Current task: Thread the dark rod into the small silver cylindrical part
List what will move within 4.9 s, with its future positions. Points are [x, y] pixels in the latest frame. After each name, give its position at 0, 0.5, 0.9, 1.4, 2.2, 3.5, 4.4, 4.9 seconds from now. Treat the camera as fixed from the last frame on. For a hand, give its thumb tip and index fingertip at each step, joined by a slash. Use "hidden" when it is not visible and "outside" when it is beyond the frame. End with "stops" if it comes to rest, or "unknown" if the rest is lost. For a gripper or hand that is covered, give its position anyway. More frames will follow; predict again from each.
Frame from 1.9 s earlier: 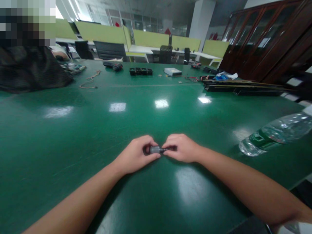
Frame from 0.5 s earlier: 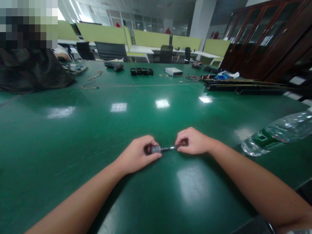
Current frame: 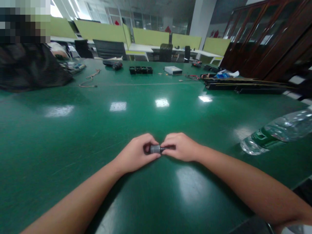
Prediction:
right hand: [164, 152]/[161, 149] [164, 155]/[160, 151] [164, 153]/[161, 151] [166, 153]/[162, 151] [176, 150]/[174, 149] [164, 152]/[162, 150] stops

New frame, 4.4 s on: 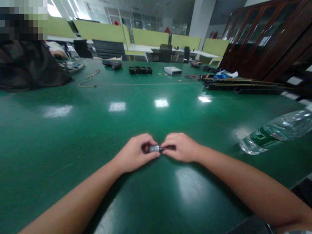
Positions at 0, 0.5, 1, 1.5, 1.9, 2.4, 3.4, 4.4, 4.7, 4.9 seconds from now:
right hand: [164, 153]/[160, 151] [165, 152]/[162, 151] [169, 152]/[165, 151] [179, 148]/[177, 147] [165, 153]/[162, 150] [163, 153]/[161, 151] [165, 153]/[162, 151] [175, 150]/[173, 150] [176, 151]/[174, 149] [174, 150]/[171, 148]

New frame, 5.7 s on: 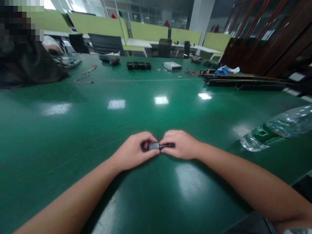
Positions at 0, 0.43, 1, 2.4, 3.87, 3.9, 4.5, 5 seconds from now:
right hand: [162, 151]/[160, 148] [164, 150]/[160, 149] [166, 150]/[162, 148] [162, 150]/[159, 147] [168, 150]/[163, 149] [168, 150]/[164, 149] [170, 150]/[169, 148] [176, 148]/[174, 146]

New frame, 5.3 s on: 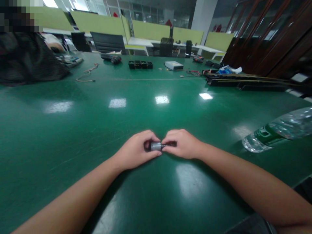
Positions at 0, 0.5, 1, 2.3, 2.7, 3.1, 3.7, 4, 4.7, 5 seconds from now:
right hand: [164, 150]/[162, 147] [166, 150]/[161, 148] [166, 150]/[163, 149] [170, 150]/[168, 149] [174, 149]/[171, 148] [177, 147]/[175, 146] [164, 150]/[161, 147] [164, 150]/[161, 147] [168, 149]/[163, 149] [169, 149]/[164, 148]

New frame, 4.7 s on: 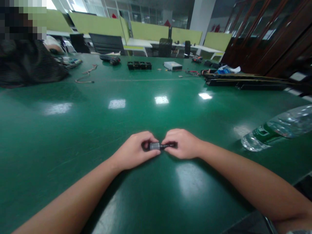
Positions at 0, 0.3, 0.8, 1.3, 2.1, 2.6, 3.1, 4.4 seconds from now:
right hand: [167, 149]/[163, 149] [168, 149]/[164, 148] [169, 149]/[166, 148] [175, 146]/[172, 145] [163, 150]/[160, 148] [164, 150]/[161, 148] [166, 151]/[162, 149] [175, 147]/[172, 147]

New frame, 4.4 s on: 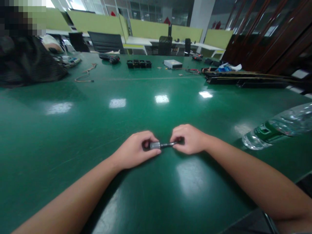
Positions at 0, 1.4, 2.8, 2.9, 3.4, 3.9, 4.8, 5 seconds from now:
right hand: [175, 146]/[173, 145] [165, 149]/[161, 146] [174, 146]/[171, 145] [176, 143]/[174, 142] [177, 144]/[175, 143] [162, 148]/[159, 145] [163, 149]/[160, 146] [163, 151]/[160, 147]

